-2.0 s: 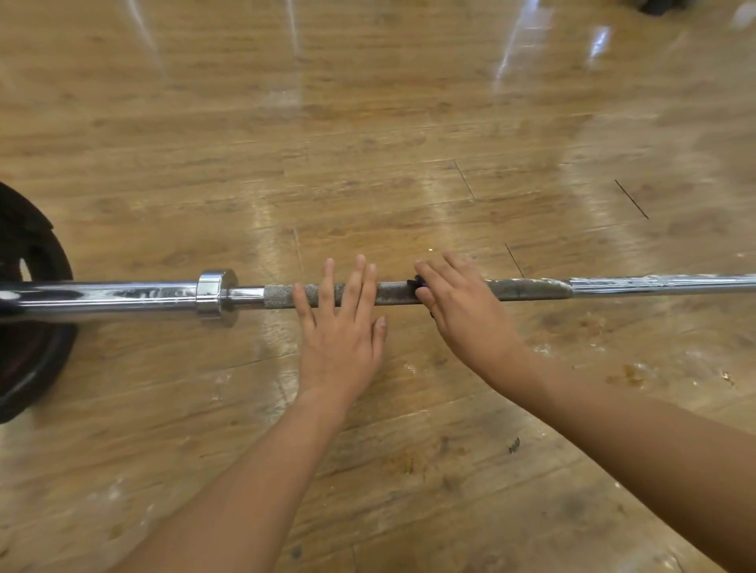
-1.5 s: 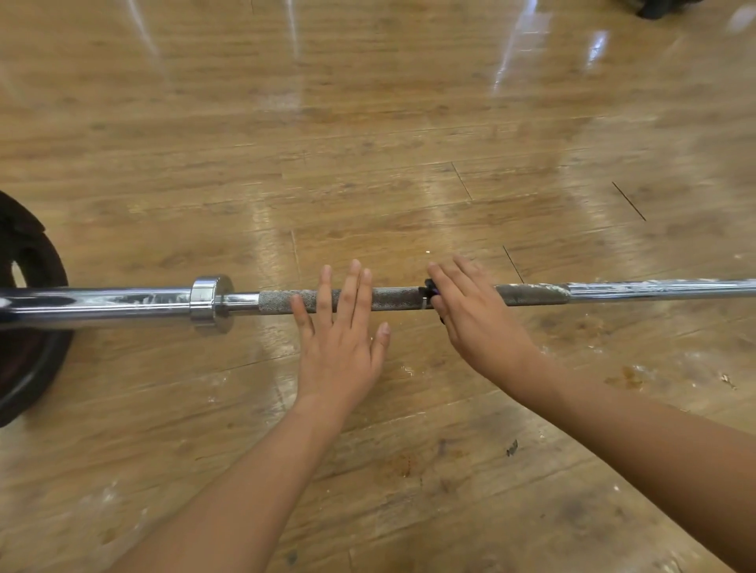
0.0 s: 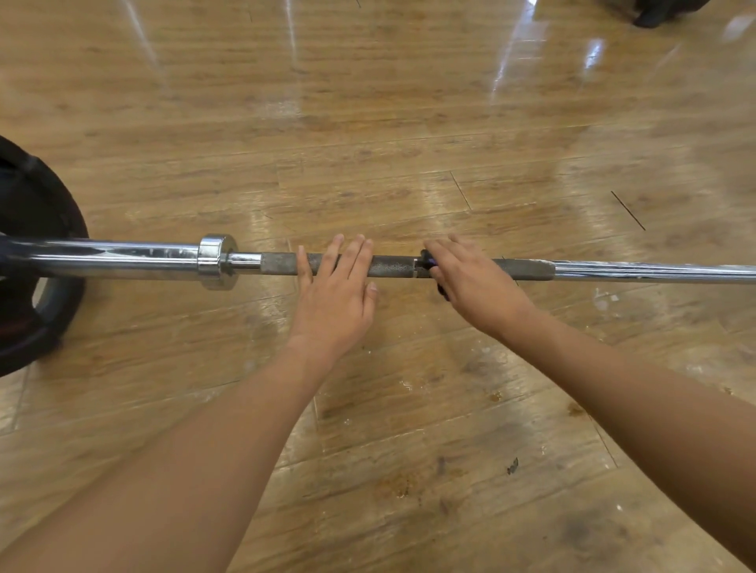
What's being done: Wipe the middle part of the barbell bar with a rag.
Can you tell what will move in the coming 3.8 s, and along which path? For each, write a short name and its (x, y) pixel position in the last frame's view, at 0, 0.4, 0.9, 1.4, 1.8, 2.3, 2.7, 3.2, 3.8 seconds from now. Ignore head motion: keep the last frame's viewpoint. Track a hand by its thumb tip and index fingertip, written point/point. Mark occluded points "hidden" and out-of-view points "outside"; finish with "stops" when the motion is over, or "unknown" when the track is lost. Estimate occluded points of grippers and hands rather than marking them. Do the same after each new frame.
steel barbell with black plates: (397, 267) (391, 253) (399, 248) (397, 269) (401, 282) (397, 300) (400, 328) (409, 370) (413, 416)
small black rag: (430, 265) (417, 251) (448, 248) (426, 265) (434, 276) (422, 292) (431, 320) (452, 355) (445, 397)
left hand: (372, 277)/(365, 241) (369, 261)/(366, 226) (373, 256)/(365, 225) (375, 282)/(363, 244) (372, 275)/(363, 245) (369, 300)/(360, 268) (369, 333)/(359, 293) (370, 383)/(359, 334) (380, 438)/(363, 384)
right hand: (438, 266)/(434, 242) (424, 245)/(419, 228) (452, 242)/(448, 233) (435, 260)/(431, 249) (443, 276)/(438, 266) (433, 297)/(431, 289) (443, 321)/(440, 311) (460, 361)/(457, 345) (460, 405)/(451, 391)

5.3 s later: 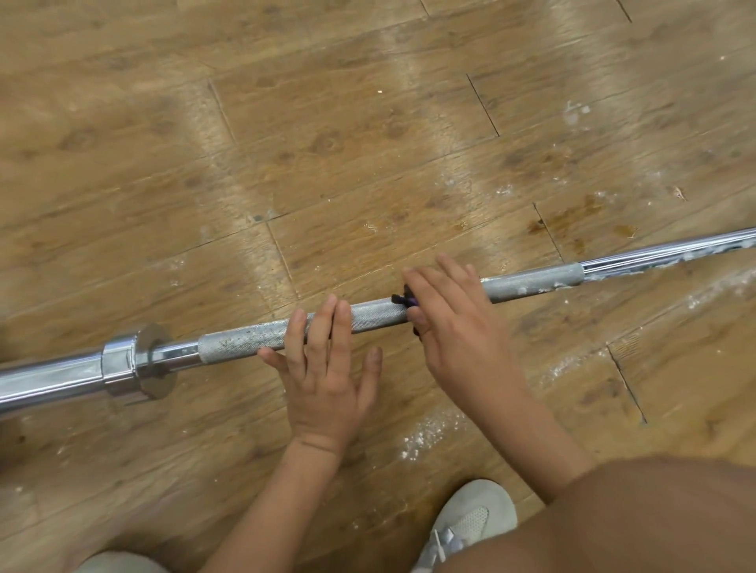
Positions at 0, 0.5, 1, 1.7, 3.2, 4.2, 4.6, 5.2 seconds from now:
steel barbell with black plates: (376, 313) (398, 265) (375, 220) (387, 160) (383, 97) (371, 69) (374, 77) (388, 110)
small black rag: (409, 301) (438, 225) (404, 204) (426, 174) (432, 92) (407, 76) (416, 85) (429, 114)
left hand: (366, 334)/(332, 293) (362, 280)/(348, 245) (351, 227)/(342, 200) (375, 203)/(358, 153) (368, 147)/(345, 70) (363, 107)/(343, 37) (365, 121)/(344, 46) (366, 101)/(347, 53)
right hand: (422, 300)/(415, 271) (442, 226)/(430, 218) (416, 207)/(412, 181) (439, 170)/(416, 115) (437, 93)/(423, 45) (418, 70)/(407, 31) (425, 79)/(413, 46) (439, 115)/(425, 77)

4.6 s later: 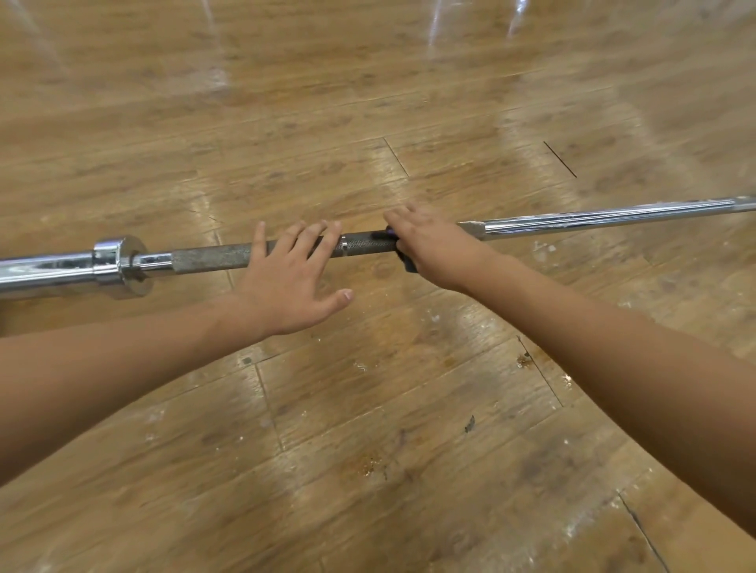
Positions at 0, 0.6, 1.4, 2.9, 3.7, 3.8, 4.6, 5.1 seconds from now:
steel barbell with black plates: (361, 243) (374, 272) (395, 322) (419, 415) (437, 478) (438, 479) (430, 429) (442, 389)
small black rag: (399, 246) (412, 271) (441, 314) (474, 404) (506, 462) (506, 464) (493, 419) (474, 381)
left hand: (353, 286)/(335, 221) (354, 273)/(338, 229) (361, 327)/(354, 285) (379, 502)/(371, 419) outside/(379, 502) outside/(382, 503) (350, 508)/(369, 443) (393, 470)/(393, 386)
right hand: (407, 243)/(395, 216) (421, 273)/(407, 241) (450, 315)/(436, 283) (488, 407)/(480, 364) (516, 463)/(503, 418) (515, 467)/(501, 419) (509, 425)/(489, 386) (498, 388)/(474, 351)

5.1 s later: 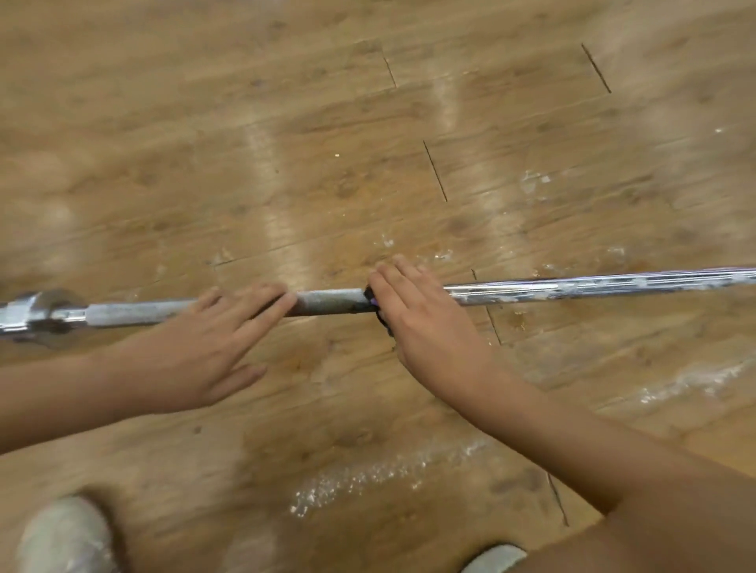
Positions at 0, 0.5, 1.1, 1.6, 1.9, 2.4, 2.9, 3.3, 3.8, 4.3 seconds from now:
steel barbell with black plates: (333, 301) (357, 281) (354, 269) (358, 242) (348, 229) (356, 206) (356, 198) (364, 181) (361, 155) (355, 143)
small black rag: (374, 300) (393, 281) (389, 260) (403, 232) (384, 223) (401, 199) (392, 189) (401, 168) (400, 164) (391, 130)
left hand: (264, 359)/(282, 291) (343, 300)/(332, 259) (340, 277)/(328, 233) (333, 263)/(318, 217) (332, 253)/(319, 206) (330, 226)/(318, 184) (333, 210)/(319, 171) (332, 188)/(319, 153) (331, 153)/(319, 127) (330, 143)/(323, 123)
right hand: (398, 310)/(379, 271) (410, 287)/(400, 246) (400, 268)/(395, 229) (409, 241)/(403, 211) (394, 228)/(386, 193) (411, 206)/(403, 170) (408, 199)/(398, 158) (418, 178)/(409, 160) (402, 155)/(395, 148) (385, 165)/(378, 108)

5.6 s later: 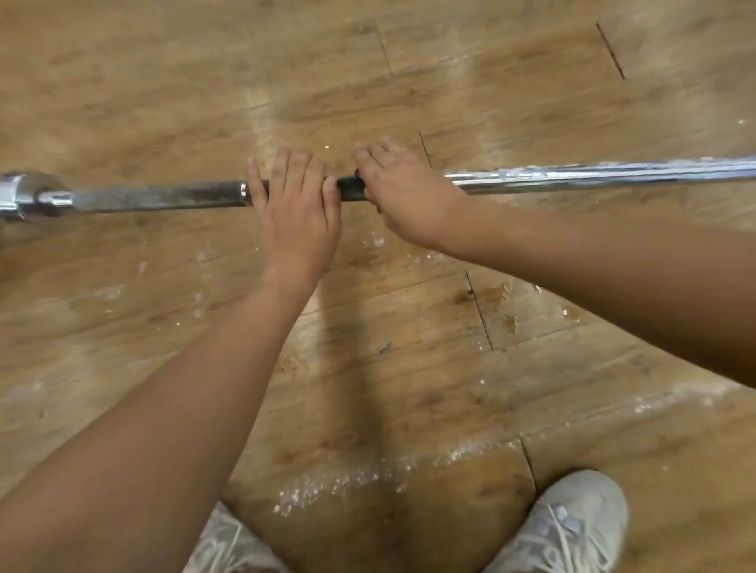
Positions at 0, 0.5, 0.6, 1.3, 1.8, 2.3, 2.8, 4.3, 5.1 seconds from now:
steel barbell with black plates: (345, 189) (347, 224) (357, 235) (349, 293) (386, 315) (387, 291) (389, 241) (386, 133) (391, 101)
small black rag: (360, 181) (371, 223) (392, 233) (373, 306) (423, 332) (421, 281) (419, 236) (404, 134) (409, 112)
left hand: (323, 178)/(317, 167) (323, 220)/(314, 192) (323, 230)/(314, 202) (328, 292)/(307, 258) (345, 307)/(329, 280) (351, 282)/(335, 261) (354, 233)/(352, 218) (356, 117)/(344, 103) (371, 102)/(368, 79)
right hand: (379, 185)/(362, 137) (385, 228)/(366, 190) (405, 239)/(386, 202) (408, 289)/(370, 251) (460, 312)/(413, 278) (434, 296)/(425, 261) (445, 250)/(429, 213) (427, 145)/(416, 120) (437, 123)/(423, 77)

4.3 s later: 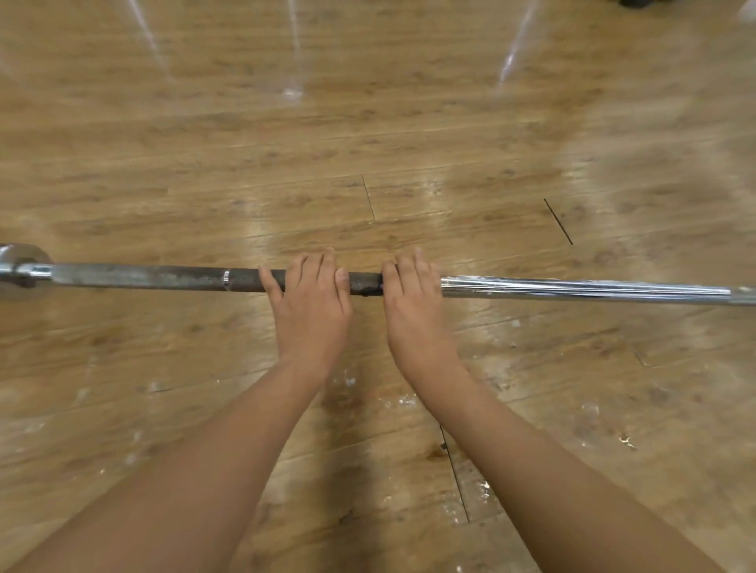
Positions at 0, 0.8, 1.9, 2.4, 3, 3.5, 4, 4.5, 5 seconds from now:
steel barbell with black plates: (364, 284) (371, 255) (378, 226) (376, 257) (395, 307) (401, 333) (416, 348) (423, 344) (421, 340)
small black rag: (382, 286) (387, 265) (397, 239) (401, 266) (421, 315) (427, 343) (458, 347) (464, 343) (458, 337)
left hand: (336, 271)/(327, 253) (352, 256)/(352, 235) (356, 215)/(358, 207) (357, 253)/(354, 241) (359, 296)/(356, 281) (373, 331)/(374, 308) (372, 347)/(372, 321) (385, 342)/(381, 324) (385, 338)/(380, 319)
right hand: (402, 299)/(393, 273) (412, 276)/(401, 238) (424, 245)/(411, 202) (424, 273)/(404, 232) (446, 342)/(438, 284) (460, 362)/(449, 312) (487, 358)/(465, 321) (487, 357)/(465, 323) (480, 356)/(463, 321)

